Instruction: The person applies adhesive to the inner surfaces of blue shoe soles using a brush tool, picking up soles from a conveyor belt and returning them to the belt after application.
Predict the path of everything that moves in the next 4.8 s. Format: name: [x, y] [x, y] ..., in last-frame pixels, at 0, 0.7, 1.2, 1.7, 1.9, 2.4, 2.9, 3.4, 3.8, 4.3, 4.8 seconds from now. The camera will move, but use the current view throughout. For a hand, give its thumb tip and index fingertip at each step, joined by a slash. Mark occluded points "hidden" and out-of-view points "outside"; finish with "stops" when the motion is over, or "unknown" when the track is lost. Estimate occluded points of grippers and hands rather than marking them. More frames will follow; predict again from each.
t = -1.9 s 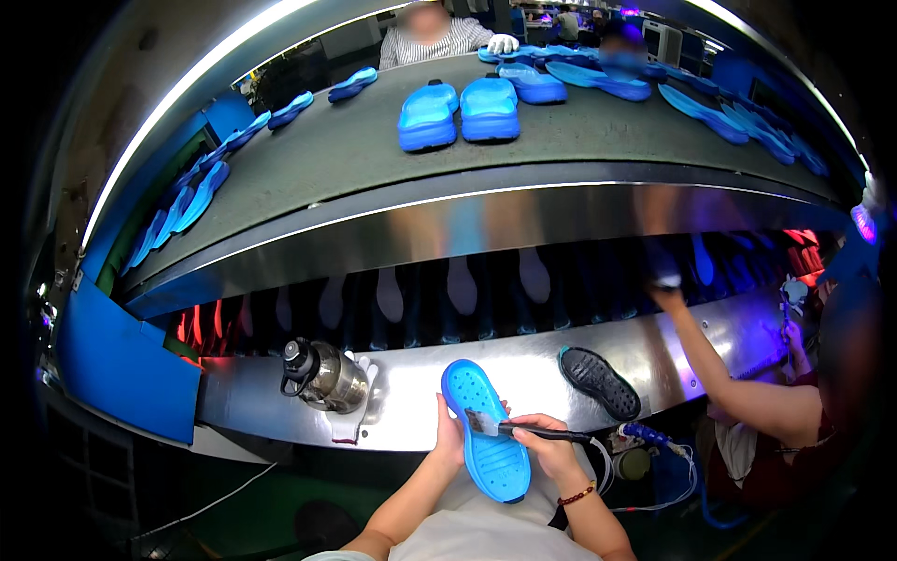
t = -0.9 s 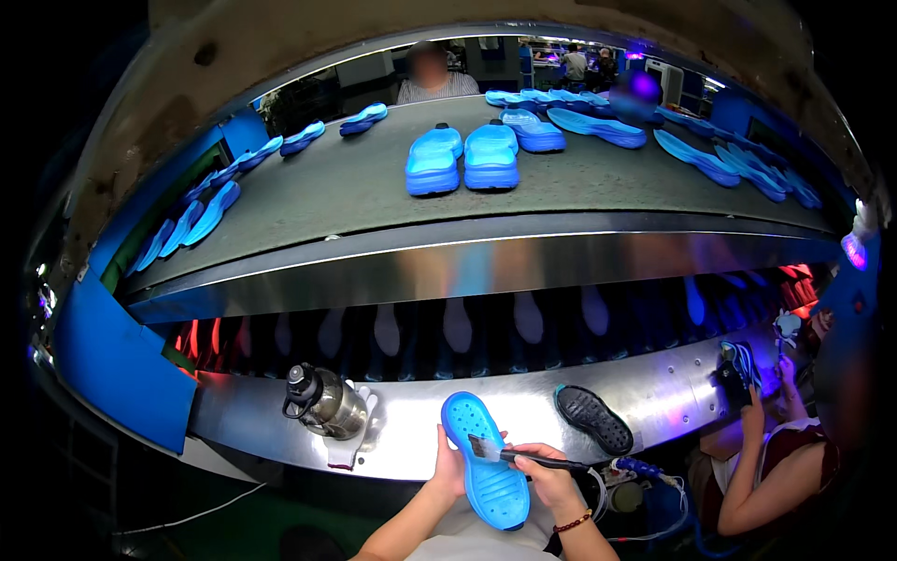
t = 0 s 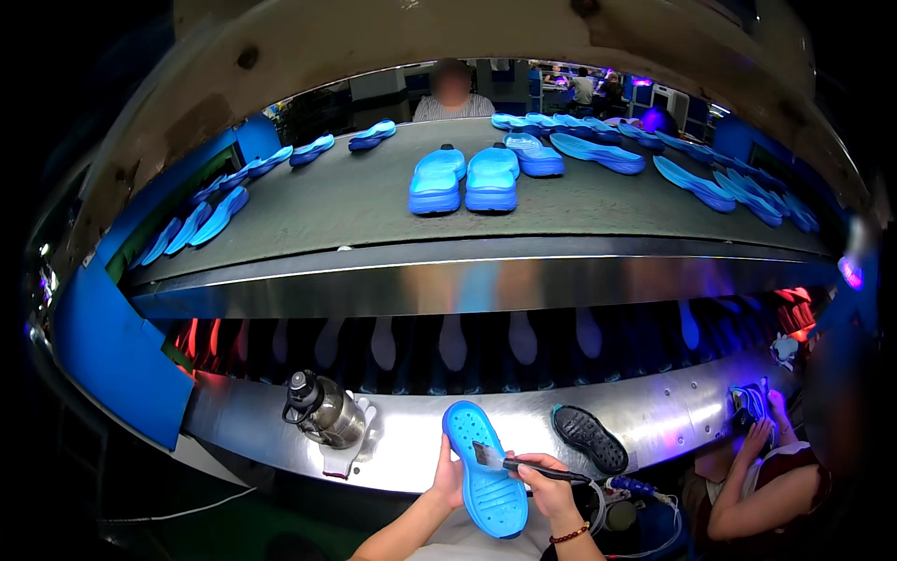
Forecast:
black-handled glue brush: [527, 466] [528, 467] [534, 469] [528, 460] [532, 457] [536, 461] [547, 429] [534, 490] [530, 494] [544, 459] [553, 486]
blue shoe sole: [485, 468] [485, 469] [489, 470] [485, 462] [491, 454] [493, 460] [490, 425] [459, 409] [463, 423] [471, 410] [461, 415]
left hand: [441, 433]/[496, 438] [441, 434]/[501, 441] [443, 437]/[502, 442] [440, 428]/[500, 431] [444, 417]/[509, 423] [445, 421]/[511, 425] [434, 390]/[509, 389] [400, 387]/[470, 374] [400, 398]/[474, 384] [403, 386]/[480, 375] [398, 394]/[473, 384]
right hand: [519, 468]/[515, 456] [521, 469]/[517, 458] [526, 471]/[522, 461] [522, 464]/[519, 453] [529, 459]/[525, 447] [534, 464]/[531, 451] [547, 434]/[541, 420] [525, 486]/[520, 476] [518, 494]/[508, 479] [531, 476]/[523, 459] [536, 489]/[526, 475]

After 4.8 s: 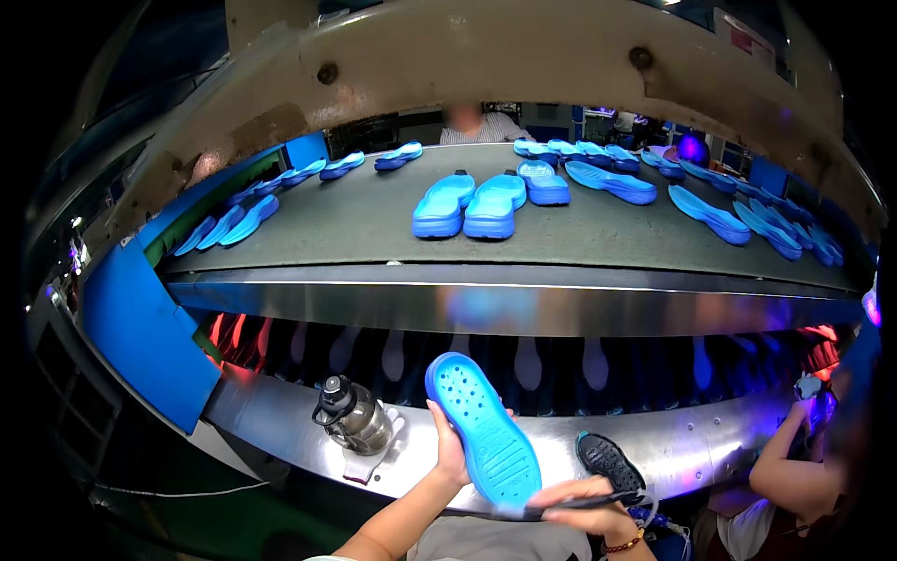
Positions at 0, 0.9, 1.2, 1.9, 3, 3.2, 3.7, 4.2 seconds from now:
black-handled glue brush: [563, 505] [591, 482] [573, 465] [566, 475] [608, 474] [612, 471] [593, 453] [626, 452]
blue shoe sole: [484, 428] [490, 392] [527, 377] [541, 362] [537, 446] [531, 441] [527, 441] [294, 237]
left hand: [425, 401]/[498, 399] [420, 359]/[509, 351] [473, 392]/[528, 377] [488, 382]/[522, 370] [523, 416]/[535, 434] [518, 418]/[541, 428] [496, 431]/[524, 437] [270, 300]/[305, 271]
right hand: [546, 507]/[538, 491] [574, 487]/[568, 473] [577, 472]/[569, 456] [563, 480]/[559, 463] [599, 480]/[587, 471] [597, 481]/[586, 468] [582, 451]/[576, 443] [639, 453]/[632, 442]

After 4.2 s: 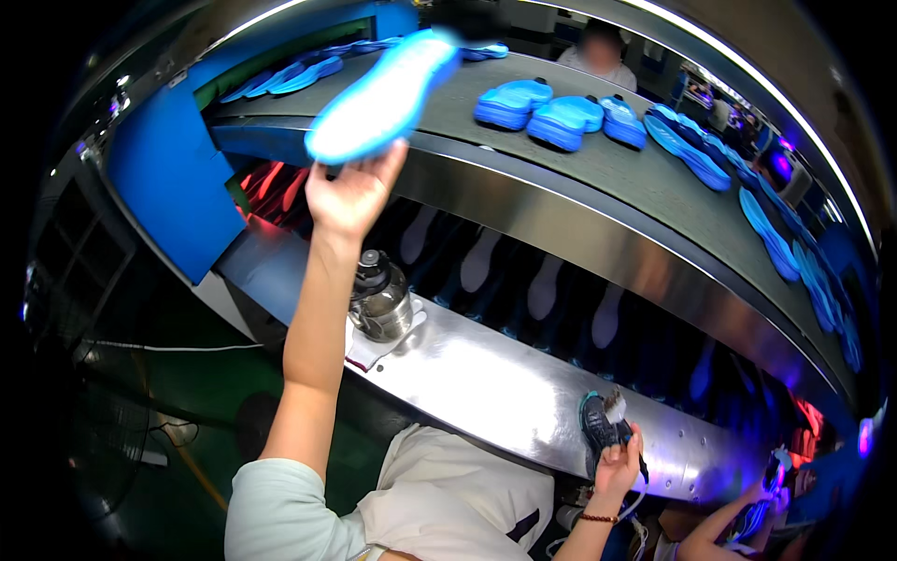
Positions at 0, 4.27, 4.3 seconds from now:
blue shoe sole: [381, 98] [382, 74] [382, 74]
left hand: [333, 157]/[382, 136] [637, 387]/[685, 376] [659, 335]/[716, 297]
right hand: [636, 439]/[633, 425] [640, 455]/[636, 446] [639, 454]/[635, 446]

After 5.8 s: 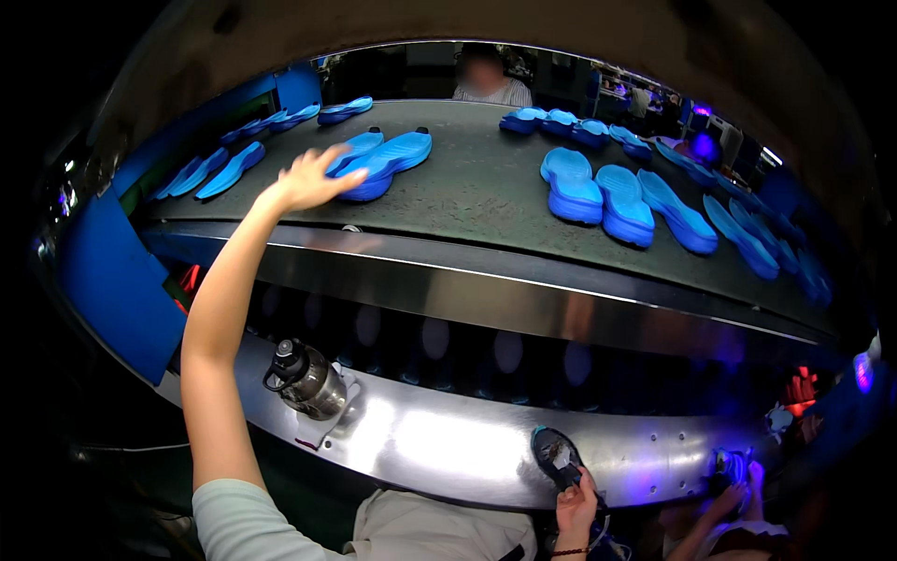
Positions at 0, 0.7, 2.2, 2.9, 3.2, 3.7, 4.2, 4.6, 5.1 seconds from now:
black-handled glue brush: [569, 471] [581, 462] [533, 414] [526, 451] [529, 455] [506, 493] [523, 476] [512, 501] [526, 479]
blue shoe sole: [353, 150] [441, 192] [484, 447] [466, 451] [478, 451] [468, 446] [471, 434] [461, 428] [457, 408]
left hand: [361, 179]/[353, 152] [432, 205]/[421, 205] [440, 406]/[508, 420] [431, 403]/[498, 426] [439, 403]/[508, 421] [425, 407]/[495, 420] [415, 404]/[493, 415] [404, 400]/[489, 409] [386, 389]/[482, 390]
right hand: [585, 475]/[579, 467] [596, 467]/[591, 458] [537, 415]/[533, 403] [519, 459]/[517, 446] [521, 457]/[514, 444] [498, 495]/[495, 482] [506, 486]/[505, 470] [504, 507]/[499, 493] [512, 490]/[511, 477]

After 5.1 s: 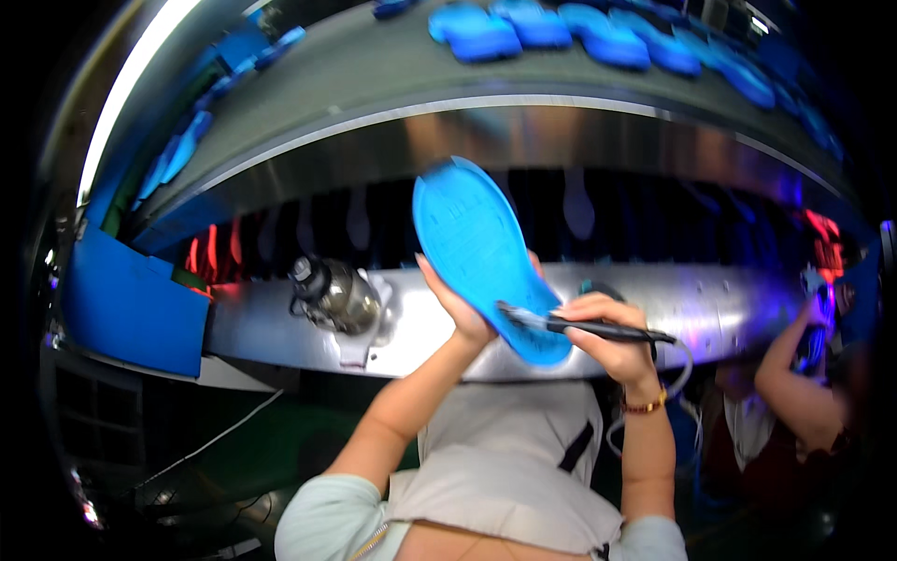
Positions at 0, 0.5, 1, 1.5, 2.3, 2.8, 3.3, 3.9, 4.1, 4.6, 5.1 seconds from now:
black-handled glue brush: [577, 325] [576, 324] [586, 342] [577, 346] [606, 333] [583, 314] [556, 347] [572, 382] [582, 342] [570, 349] [588, 389]
blue shoe sole: [486, 259] [461, 246] [460, 236] [569, 261] [538, 304] [525, 314] [513, 302] [470, 256] [487, 237] [506, 223] [550, 320]
left hand: [407, 261]/[508, 237] [384, 247]/[481, 213] [381, 235]/[487, 203] [505, 273]/[542, 270] [495, 274]/[530, 289] [477, 264]/[547, 273] [449, 265]/[530, 256] [401, 225]/[496, 207] [413, 231]/[500, 209] [461, 249]/[508, 226] [536, 285]/[561, 301]
right hand: [566, 341]/[561, 326] [569, 350]/[565, 331] [575, 352]/[569, 334] [568, 370]/[556, 349] [600, 359]/[592, 342] [575, 318]/[573, 306] [550, 357]/[550, 343] [571, 382]/[565, 366] [584, 355]/[579, 338] [566, 361]/[559, 343] [575, 388]/[564, 380]

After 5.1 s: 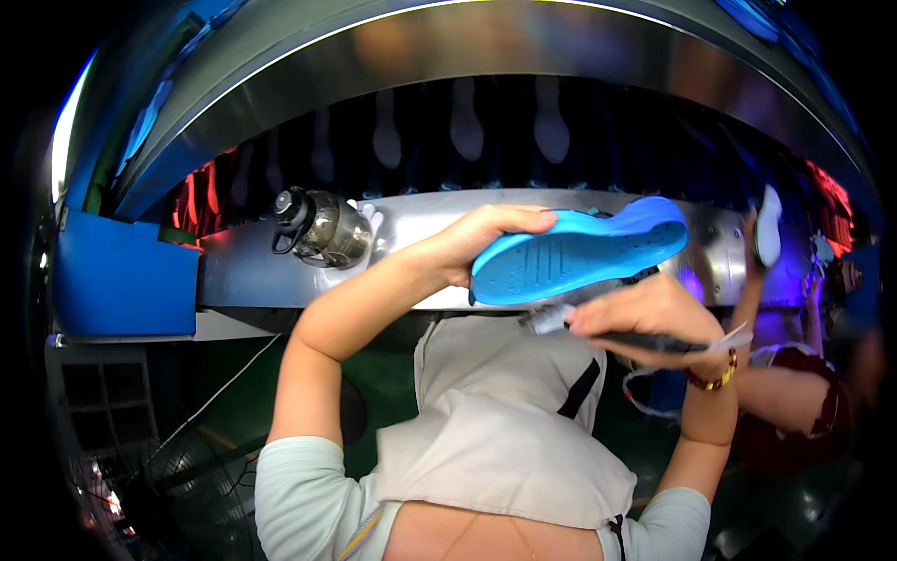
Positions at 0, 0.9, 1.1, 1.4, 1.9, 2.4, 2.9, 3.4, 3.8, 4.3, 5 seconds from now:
black-handled glue brush: [610, 334] [636, 223] [652, 206] [586, 304] [629, 249] [588, 257] [604, 260] [601, 235] [547, 209] [499, 276] [526, 225]
blue shoe sole: [577, 254] [564, 226] [560, 232] [518, 230] [131, 116] stops
blue shoe sole: outside outside outside outside outside outside [298, 55] [447, 243] [503, 253] [477, 227] [501, 241]
left hand: [557, 210]/[582, 230] [517, 207]/[551, 213] [509, 214]/[545, 218] [477, 224]/[514, 218] [163, 119]/[205, 69] outside [239, 116]/[250, 97] [393, 226]/[454, 221] [436, 212]/[520, 222] [418, 198]/[487, 198] [429, 191]/[519, 203]
right hand: [596, 331]/[585, 322] [634, 223]/[627, 214] [635, 204]/[635, 192] [597, 295]/[590, 286] [656, 250]/[638, 238] [604, 253]/[591, 244] [620, 258]/[606, 242] [589, 245]/[588, 223] [548, 212]/[544, 197] [489, 275]/[487, 260] [516, 241]/[510, 222]

